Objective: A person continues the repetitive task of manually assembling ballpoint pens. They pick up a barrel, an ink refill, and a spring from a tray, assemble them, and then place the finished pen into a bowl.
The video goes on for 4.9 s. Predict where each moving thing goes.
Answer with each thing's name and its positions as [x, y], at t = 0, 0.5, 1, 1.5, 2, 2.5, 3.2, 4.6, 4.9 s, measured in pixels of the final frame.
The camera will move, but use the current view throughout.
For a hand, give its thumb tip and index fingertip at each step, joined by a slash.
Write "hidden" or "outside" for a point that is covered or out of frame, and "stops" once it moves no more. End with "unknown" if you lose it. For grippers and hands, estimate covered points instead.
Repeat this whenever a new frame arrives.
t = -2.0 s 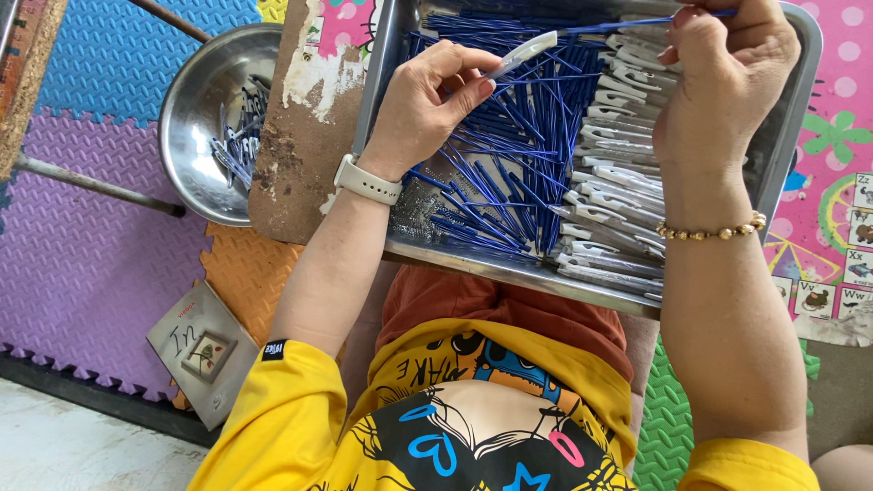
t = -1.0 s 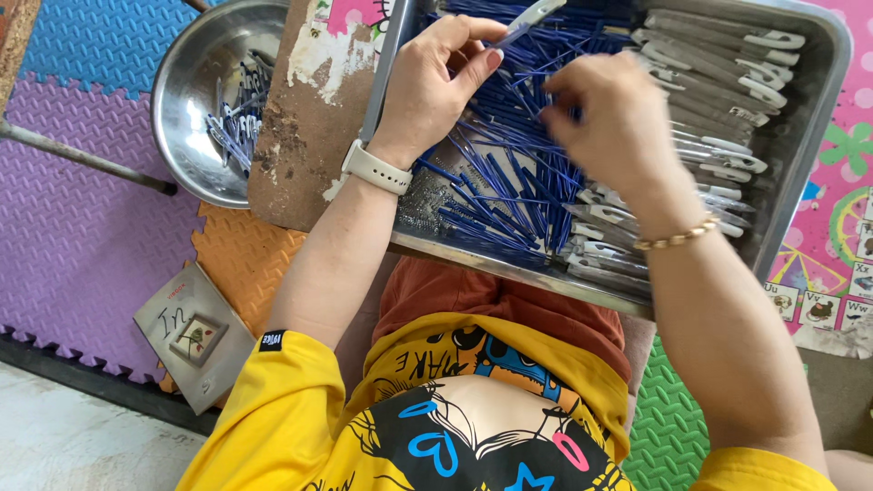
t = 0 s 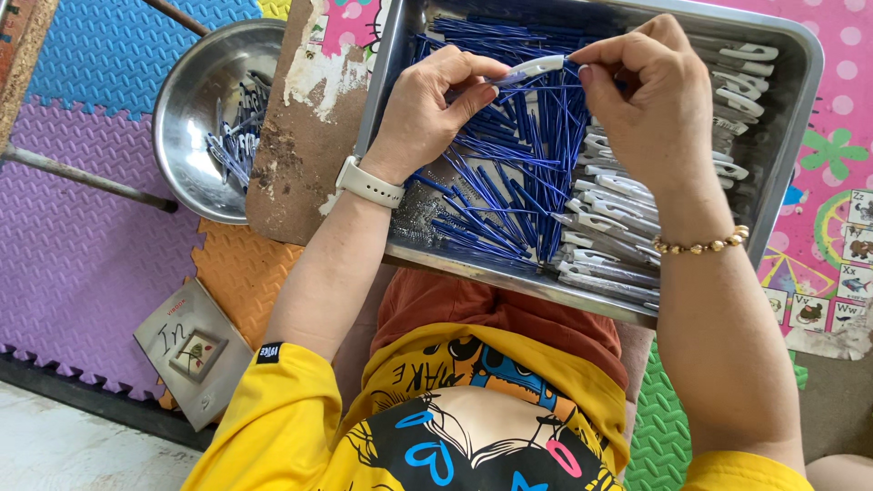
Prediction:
white and clear pen barrel: [516, 75] [518, 73] [520, 74] [523, 77] [525, 80] [526, 81] [528, 84] [508, 67] [472, 32]
left hand: [497, 89]/[509, 72] [499, 89]/[510, 72] [502, 92]/[513, 75] [506, 95]/[516, 77] [509, 102]/[517, 82] [510, 104]/[519, 85] [512, 107]/[519, 89] [498, 79]/[503, 77] [463, 45]/[480, 48]
right hand: [592, 68]/[577, 62] [593, 44]/[604, 29] [605, 36]/[611, 33] [601, 38]/[609, 42] [582, 47]/[593, 55] [575, 54]/[577, 53] [576, 57]/[584, 57] [604, 168]/[624, 156] [607, 189]/[618, 174]

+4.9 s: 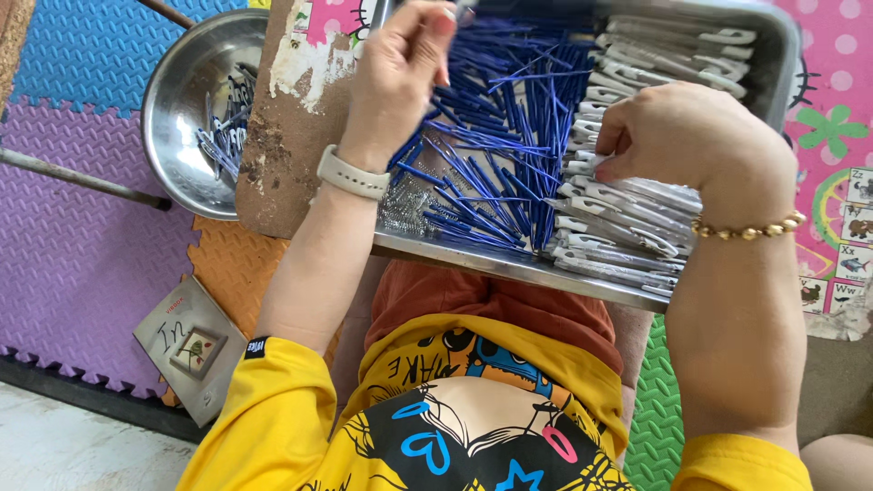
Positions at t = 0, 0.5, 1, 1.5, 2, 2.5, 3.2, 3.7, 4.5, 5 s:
white and clear pen barrel: [457, 14] [209, 56] hidden hidden hidden hidden hidden hidden hidden hidden
white and clear pen barrel: hidden hidden [552, 72] [481, 39] hidden hidden hidden hidden hidden [485, 70]
thin blue ink refill: hidden hidden hidden hidden hidden [501, 80] [532, 95] [521, 106] [505, 122] [595, 52]
small metal spring: hidden hidden hidden hidden hidden hidden hidden hidden [459, 136] [536, 56]
left hand: [447, 28]/[466, 31] [201, 82]/[203, 60] [228, 47]/[233, 35] [478, 55]/[487, 31] [457, 47]/[461, 53] [446, 40]/[455, 47] [442, 43]/[447, 62] [435, 62]/[444, 75] [451, 43]/[452, 71] [481, 76]/[502, 56]
right hand: [601, 175]/[612, 158] [630, 106]/[629, 109] [602, 13]/[624, 13] [539, 79]/[547, 81] [510, 154]/[519, 141] [523, 111]/[510, 79] [544, 116]/[507, 65] [456, 181]/[453, 165] [475, 139]/[478, 133] [566, 58]/[564, 64]

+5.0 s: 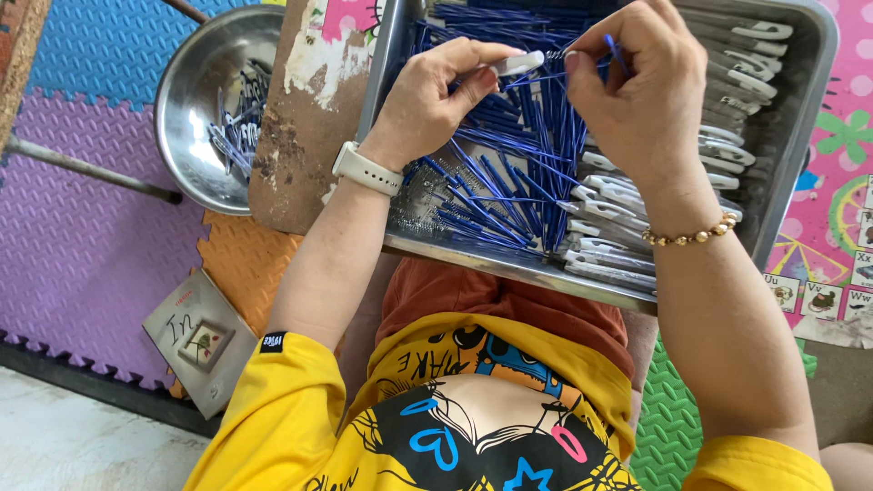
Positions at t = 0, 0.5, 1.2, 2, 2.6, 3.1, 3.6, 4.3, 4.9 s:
white and clear pen barrel: [502, 68] [508, 73] [514, 83] [514, 81] [515, 86] hidden hidden [496, 37] [511, 59]
thin blue ink refill: [614, 52] [585, 65] [654, 37] [659, 37] [582, 58] hidden hidden hidden hidden
blue pen plunger: hidden hidden hidden hidden hidden hidden [510, 114] [535, 52] [520, 80]
left hand: [497, 74]/[519, 54] [502, 80]/[523, 52] [501, 88]/[529, 74] [500, 87]/[528, 75] [502, 87]/[533, 73] [467, 49]/[484, 86] [474, 50]/[491, 25] [482, 57]/[504, 31] [494, 77]/[520, 57]
right hand: [584, 58]/[582, 63] [549, 57]/[554, 52] [726, 1]/outside [687, 6]/outside [543, 75]/[529, 18] [506, 130]/[516, 110] [544, 112]/[548, 102] [572, 60]/[561, 50] [532, 95]/[528, 82]

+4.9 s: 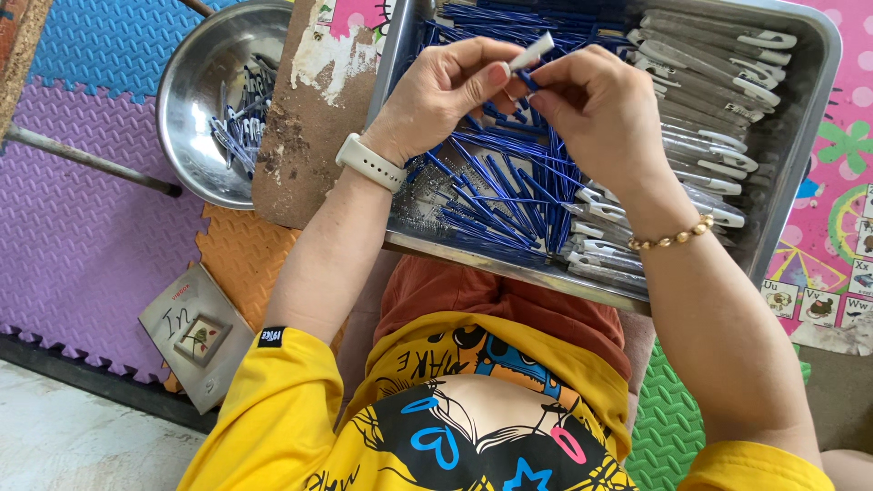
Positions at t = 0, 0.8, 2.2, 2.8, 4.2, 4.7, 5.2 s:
white and clear pen barrel: [521, 60] [524, 87] [528, 76] [530, 75] hidden [209, 93] [219, 98]
blue pen plunger: [528, 82] [588, 49] [578, 45] hidden hidden hidden hidden
left hand: [504, 78]/[530, 59] [515, 98]/[537, 84] [510, 89]/[534, 72] [511, 90]/[538, 81] [326, 14]/[335, 44] [219, 125]/[204, 86] [209, 106]/[196, 76]
right hand: [539, 97]/[536, 84] [580, 37]/[608, 10] [588, 30]/[583, 39] [578, 36]/[575, 40] [573, 134]/[563, 132] [566, 143]/[562, 139] unknown

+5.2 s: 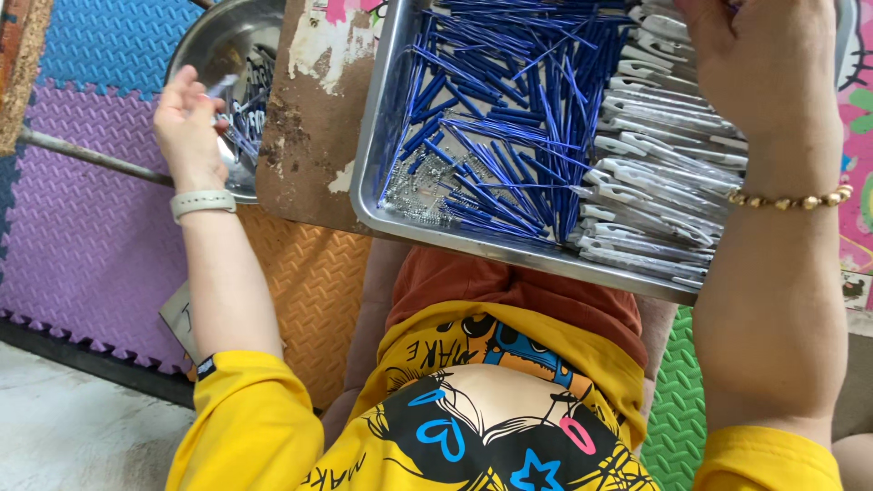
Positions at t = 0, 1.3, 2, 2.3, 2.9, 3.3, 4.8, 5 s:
white and clear pen barrel: hidden [513, 49] [464, 62] [464, 70] [514, 61] [518, 66] stops
thin blue ink refill: hidden [637, 16] hidden hidden [641, 32] [630, 37] [678, 8] [663, 19]
small metal spring: hidden hidden hidden hidden [566, 19] [559, 35] hidden hidden
left hand: [209, 99]/[194, 69] [516, 79]/[522, 40] [470, 30]/[472, 28] [479, 31]/[471, 41] [511, 79]/[525, 47] [512, 86]/[525, 51] [505, 90]/[533, 56] [505, 89]/[533, 55]

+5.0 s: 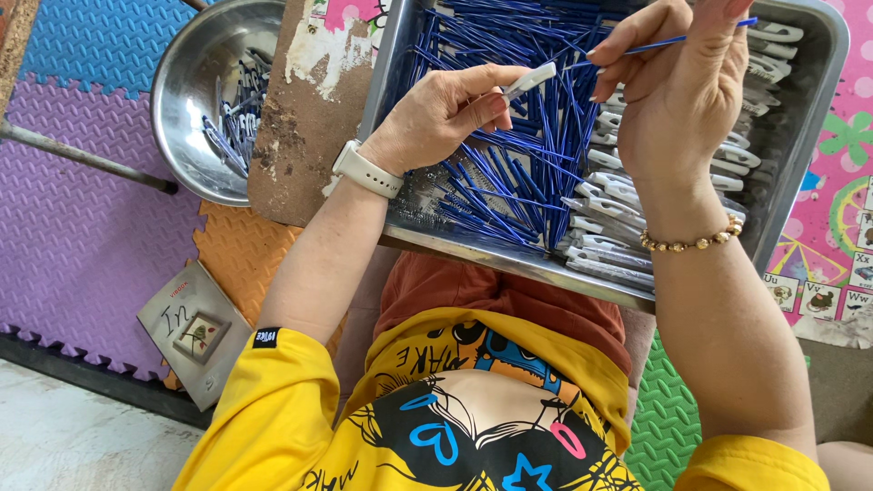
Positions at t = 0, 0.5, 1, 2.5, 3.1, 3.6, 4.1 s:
white and clear pen barrel: [516, 87] [518, 97] [470, 53] [505, 74] [507, 72] [517, 72] [524, 67]
thin blue ink refill: [657, 45] [621, 54] hidden hidden hidden hidden hidden
left hand: [504, 104]/[532, 72] [506, 110]/[535, 80] [474, 62]/[485, 4] [499, 87]/[523, 53] [497, 85]/[522, 53] [504, 91]/[530, 51] [499, 90]/[526, 58]
right hand: [735, 13]/outside [586, 40]/[574, 35] [522, 122]/[531, 117] [597, 58]/[577, 45] [586, 28]/[591, 30] [559, 45]/[566, 49] [576, 31]/[577, 39]

